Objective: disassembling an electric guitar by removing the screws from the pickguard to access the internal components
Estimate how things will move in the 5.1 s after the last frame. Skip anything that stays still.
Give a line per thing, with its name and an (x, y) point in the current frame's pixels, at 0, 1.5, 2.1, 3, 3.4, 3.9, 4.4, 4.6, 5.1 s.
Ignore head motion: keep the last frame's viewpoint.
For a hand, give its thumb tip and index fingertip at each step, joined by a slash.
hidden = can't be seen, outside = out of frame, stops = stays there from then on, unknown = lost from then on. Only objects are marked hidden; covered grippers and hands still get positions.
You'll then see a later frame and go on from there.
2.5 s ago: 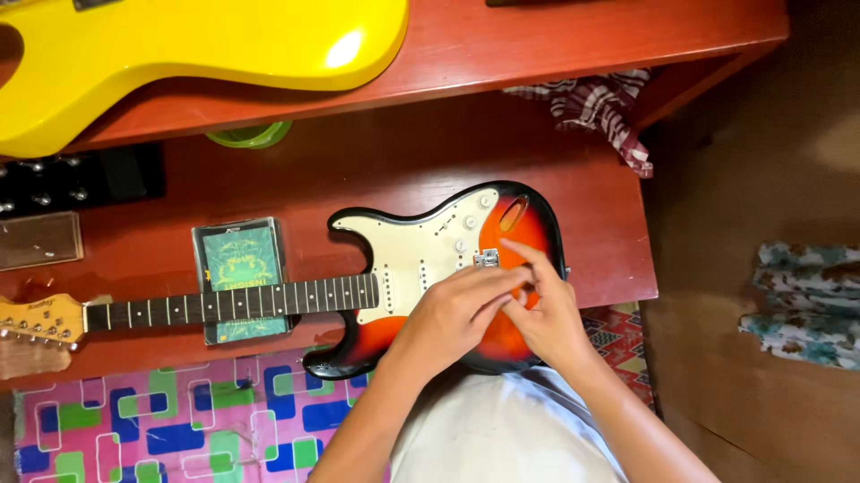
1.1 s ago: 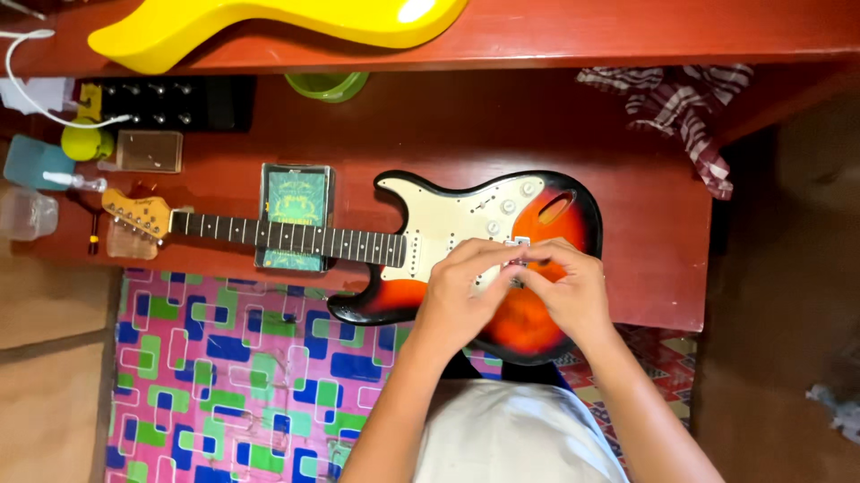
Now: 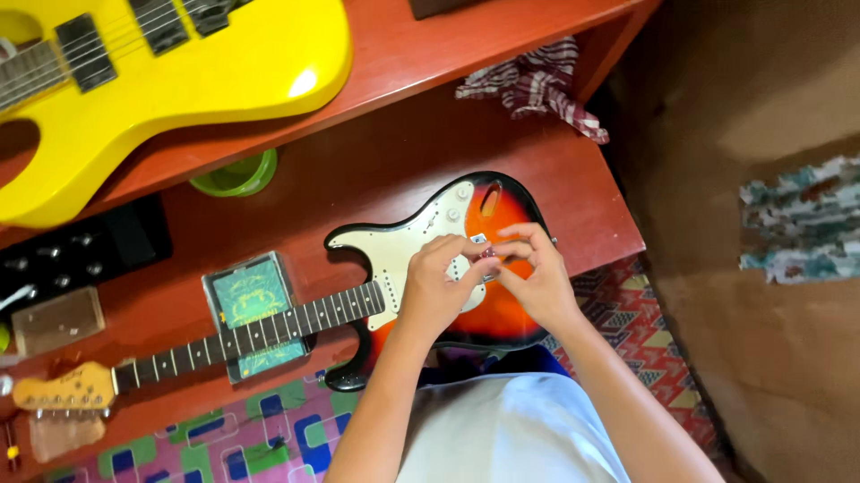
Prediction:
left hand: (495, 262)/(497, 246) (490, 257)/(490, 251) (491, 251)/(478, 249) (494, 265)/(482, 258) (489, 265)/(485, 250) (492, 260)/(477, 254) (500, 256)/(491, 237) (496, 253)/(491, 241) (506, 250)/(486, 245)
right hand: (488, 268)/(496, 231) (485, 265)/(491, 232) (475, 265)/(479, 242) (486, 271)/(486, 249) (479, 274)/(483, 253) (477, 279)/(485, 256) (487, 263)/(489, 246) (493, 267)/(489, 235) (481, 275)/(477, 245)

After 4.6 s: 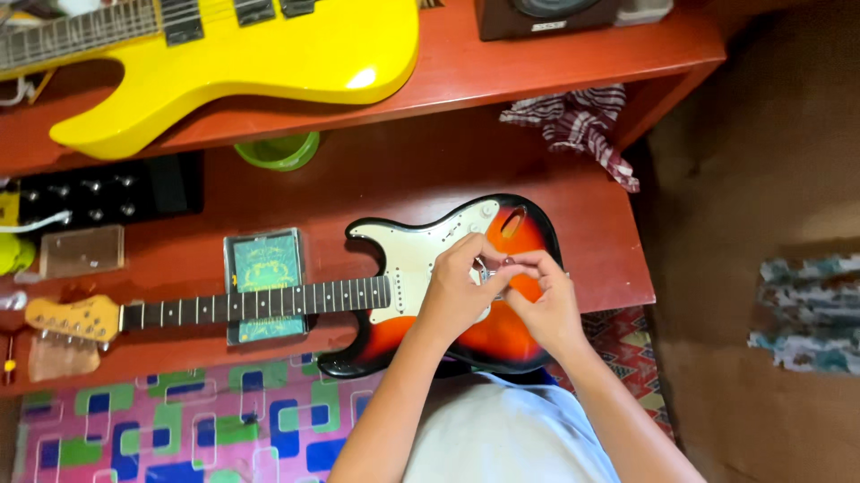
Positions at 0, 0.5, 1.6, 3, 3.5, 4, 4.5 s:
red-handled screwdriver: (507, 260) (500, 269) (505, 266) (523, 260) (544, 272) (529, 258) (493, 262)
small metal screw: hidden hidden hidden hidden (486, 287) (482, 281) (364, 330)
left hand: (512, 270)/(510, 258) (523, 269)/(505, 260) (517, 270)/(517, 258) (504, 268)/(495, 239) (486, 294)/(488, 290) (485, 290)/(482, 287) (460, 323)/(455, 320)
right hand: (505, 285)/(509, 253) (492, 290)/(495, 260) (509, 281)/(504, 251) (515, 272)/(514, 257) (538, 281)/(525, 264) (525, 265)/(523, 232) (501, 253)/(491, 247)

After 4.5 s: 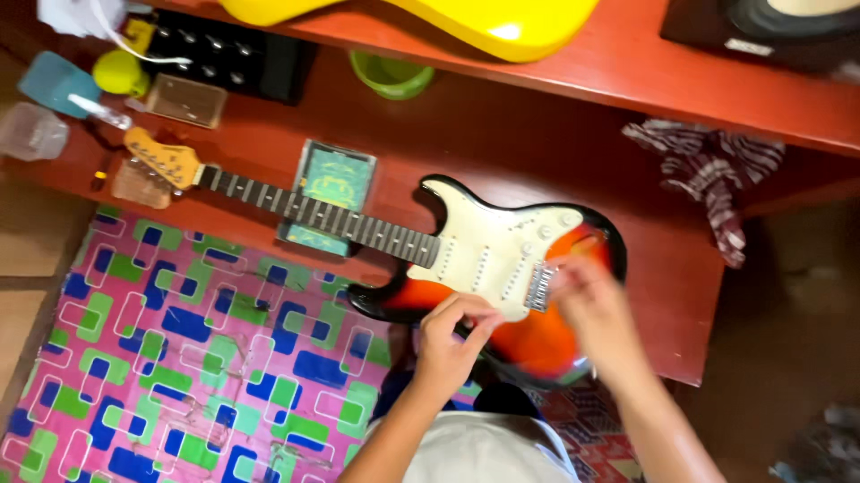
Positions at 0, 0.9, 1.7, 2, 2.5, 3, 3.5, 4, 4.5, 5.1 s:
red-handled screwdriver: (562, 272) (195, 279) (93, 183) (84, 189) (17, 191) (179, 381) (347, 415) (550, 371) (588, 318) (593, 308)
small metal screw: (404, 279) (150, 271) hidden hidden hidden hidden hidden hidden hidden hidden
left hand: (502, 316)/(498, 311) (103, 271)/(125, 266) outside/(2, 150) (3, 157)/(9, 152) outside/(1, 177) (167, 313)/(172, 313) (340, 351)/(343, 349) (519, 301)/(509, 301) (530, 292)/(535, 292) (521, 301)/(544, 284)
right hand: (575, 267)/(566, 256) (172, 280)/(177, 285) (40, 156)/(58, 159) (53, 152)/(71, 151) (24, 167)/(34, 162) (183, 390)/(198, 370) (340, 409)/(355, 391) (553, 363)/(552, 354) (585, 315)/(579, 309) (584, 306)/(580, 297)

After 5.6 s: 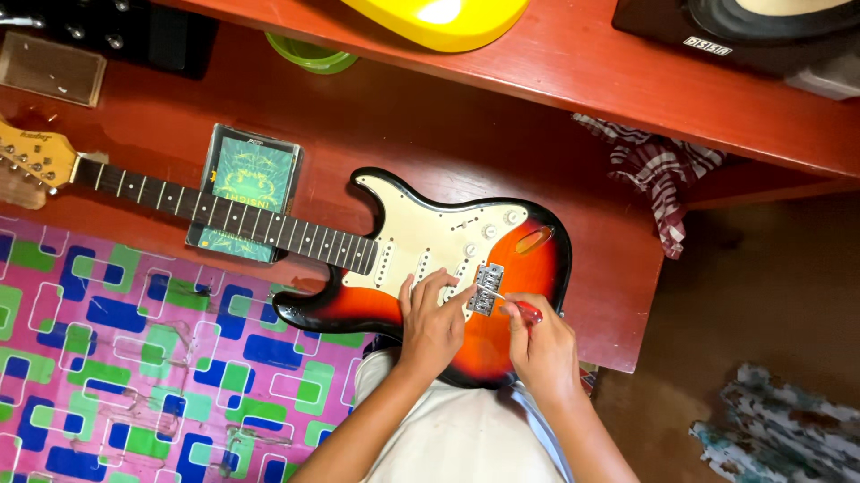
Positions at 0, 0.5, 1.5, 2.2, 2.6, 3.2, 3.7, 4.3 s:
red-handled screwdriver: (521, 309) (521, 307) (511, 295) (504, 287) (502, 286) (520, 290) (503, 297) (510, 293)
left hand: (453, 307)/(475, 289) (508, 300)/(533, 296) (516, 304)/(506, 292) (519, 302)/(509, 268) (518, 295)/(501, 288) (526, 306)/(522, 277) (524, 313)/(538, 293) (525, 315)/(533, 292)
right hand: (513, 309)/(510, 300) (514, 298)/(510, 301) (506, 301)/(503, 280) (488, 288)/(493, 282) (494, 296)/(502, 279) (505, 303)/(511, 281) (501, 305)/(500, 286) (509, 298)/(520, 270)

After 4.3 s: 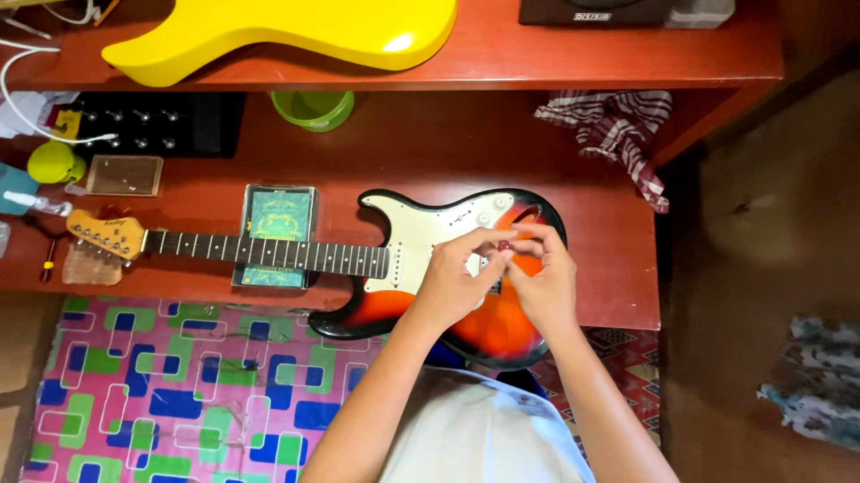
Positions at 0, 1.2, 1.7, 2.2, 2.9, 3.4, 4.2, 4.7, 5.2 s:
red-handled screwdriver: (503, 247) (500, 250) (506, 259) (499, 250) (496, 245) (494, 243) (504, 235) (506, 252) (522, 261)
left hand: (516, 257)/(517, 235) (515, 261)/(497, 231) (524, 276)/(531, 257) (508, 259)/(511, 245) (512, 253)/(512, 234) (508, 244)/(513, 227) (522, 242)/(509, 231) (523, 263)/(519, 238) (517, 265)/(512, 250)
right hand: (507, 258)/(508, 229) (487, 270)/(486, 246) (511, 275)/(511, 245) (500, 269)/(504, 241) (496, 258)/(501, 234) (495, 259)/(503, 240) (499, 258)/(505, 230) (503, 266)/(506, 248) (508, 268)/(510, 251)

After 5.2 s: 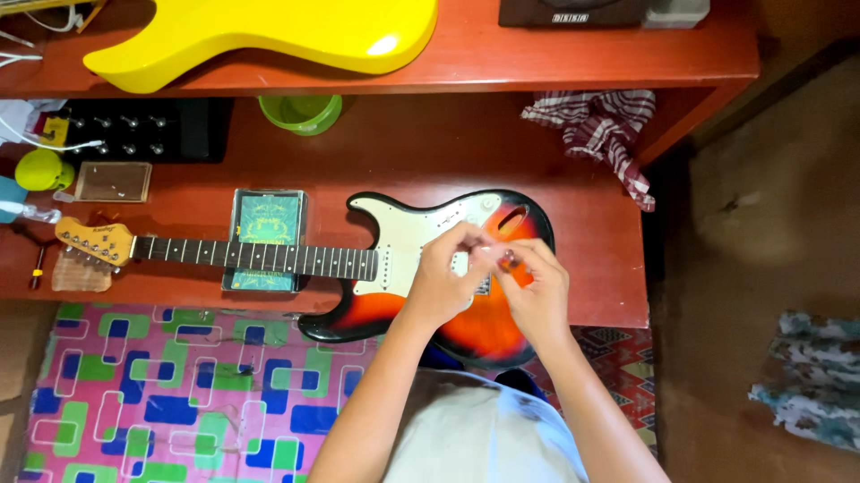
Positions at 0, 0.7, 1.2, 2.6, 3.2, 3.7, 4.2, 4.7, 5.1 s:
red-handled screwdriver: (508, 259) (505, 261) (489, 240) (495, 222) (498, 236) (559, 291) (245, 379) (74, 376) outside
small metal screw: hidden hidden hidden (473, 266) (472, 266) (442, 305) (241, 341) (32, 379) hidden
left hand: (503, 263)/(497, 249) (470, 274)/(473, 269) (473, 272)/(474, 272) (472, 273)/(473, 270) (472, 271)/(469, 269) (442, 308)/(442, 302) (193, 397)/(199, 394) (20, 387)/(19, 381) outside
right hand: (494, 267)/(495, 249) (504, 261)/(492, 252) (474, 247)/(472, 233) (484, 221)/(490, 210) (486, 234)/(491, 221) (595, 245)/(573, 241) (210, 388)/(212, 380) (39, 386)/(46, 374) outside

